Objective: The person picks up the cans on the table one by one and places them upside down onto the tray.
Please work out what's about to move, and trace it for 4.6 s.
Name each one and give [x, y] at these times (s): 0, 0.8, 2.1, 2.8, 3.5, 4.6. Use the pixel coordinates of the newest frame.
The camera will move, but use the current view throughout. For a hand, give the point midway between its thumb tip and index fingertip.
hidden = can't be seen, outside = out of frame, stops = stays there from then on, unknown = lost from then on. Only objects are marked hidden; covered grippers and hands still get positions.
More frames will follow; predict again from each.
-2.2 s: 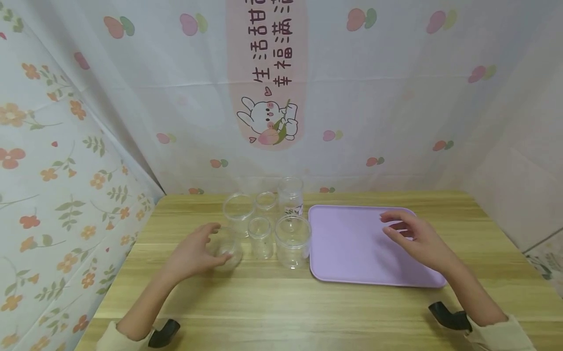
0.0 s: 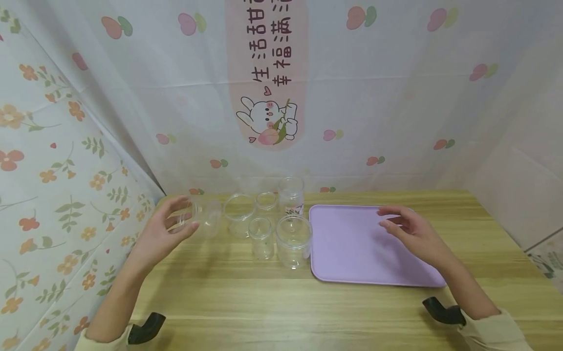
short wide clear plastic jar: [199, 217] [212, 211] [225, 209] [231, 209] [237, 209] [250, 207]
left hand: [194, 210] [203, 206] [216, 204] [222, 204] [228, 202] [242, 203]
right hand: [384, 219] [373, 213] [358, 214] [353, 214] [350, 213] [340, 211]

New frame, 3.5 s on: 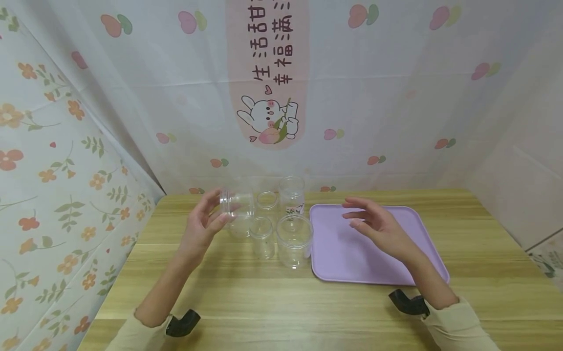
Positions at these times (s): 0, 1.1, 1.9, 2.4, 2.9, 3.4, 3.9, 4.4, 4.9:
short wide clear plastic jar: [238, 209] [251, 207] [255, 209] [258, 209] [263, 209] [270, 211] [277, 210] [283, 211] [289, 212]
left hand: [229, 202] [243, 203] [247, 204] [250, 204] [256, 204] [263, 205] [270, 205] [274, 206] [279, 207]
right hand: [352, 213] [341, 211] [341, 210] [339, 210] [336, 208] [330, 208] [326, 209] [322, 210] [319, 211]

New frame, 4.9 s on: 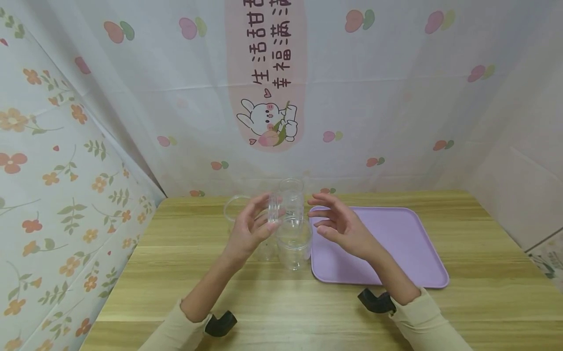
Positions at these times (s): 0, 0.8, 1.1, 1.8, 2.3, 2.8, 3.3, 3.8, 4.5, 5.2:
short wide clear plastic jar: [288, 214] [299, 218] [302, 217] [304, 218] [305, 218] [317, 218] [335, 215] [344, 215] [351, 216] [354, 219]
left hand: [278, 209] [289, 210] [291, 210] [294, 213] [290, 217] [278, 219] [268, 221] [269, 226] stops
right hand: [318, 213] [308, 212] [310, 212] [314, 214] [315, 215] [327, 214] [346, 214] [355, 212] [363, 214] [366, 216]

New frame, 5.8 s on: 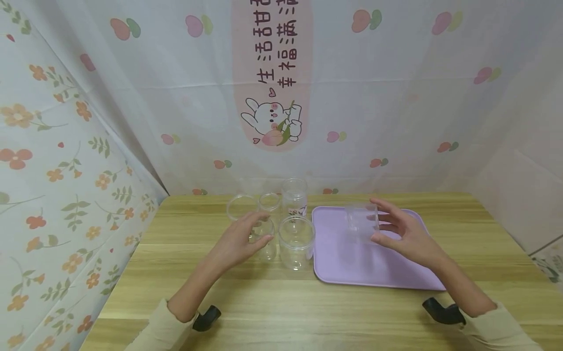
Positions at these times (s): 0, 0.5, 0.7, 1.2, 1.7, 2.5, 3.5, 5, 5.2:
short wide clear plastic jar: [362, 221] [364, 223] [367, 223] [370, 226] [379, 229] [397, 226] [402, 223] stops
right hand: [375, 219] [377, 220] [378, 219] [379, 220] [382, 226] [396, 221] [401, 219] [404, 211] [404, 210]

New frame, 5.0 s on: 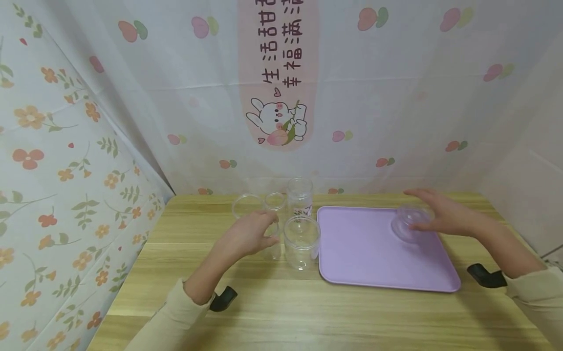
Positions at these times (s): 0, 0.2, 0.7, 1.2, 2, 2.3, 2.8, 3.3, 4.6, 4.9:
tall narrow clear plastic jar: [270, 239] [269, 239] [267, 240] [264, 243] [256, 249] [253, 249] [250, 248] [247, 242] [248, 233] [248, 232]
left hand: [280, 233] [279, 235] [277, 235] [270, 237] [253, 247] [247, 250] [240, 247] [237, 242] [236, 234] [236, 233]
right hand: [411, 211] [411, 210] [410, 207] [412, 210] [408, 220] [410, 221] [411, 224] [408, 226] [403, 224] [402, 223]

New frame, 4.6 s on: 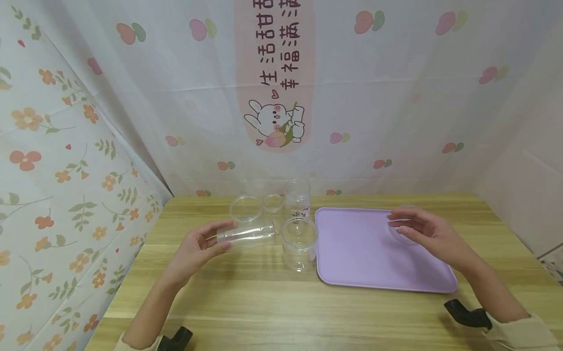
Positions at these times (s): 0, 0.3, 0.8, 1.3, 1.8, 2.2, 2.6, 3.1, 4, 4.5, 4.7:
tall narrow clear plastic jar: [246, 234] [246, 233] [248, 231] [251, 228] [250, 227] [251, 225] [254, 223] [258, 223] [263, 224] [267, 224] [268, 224]
left hand: [233, 235] [233, 235] [235, 233] [238, 231] [237, 229] [238, 226] [241, 225] [246, 225] [251, 225] [256, 224] [256, 225]
right hand: [400, 225] [399, 224] [395, 223] [392, 222] [388, 221] [384, 222] [380, 222] [375, 221] [371, 221] [365, 222] [363, 222]

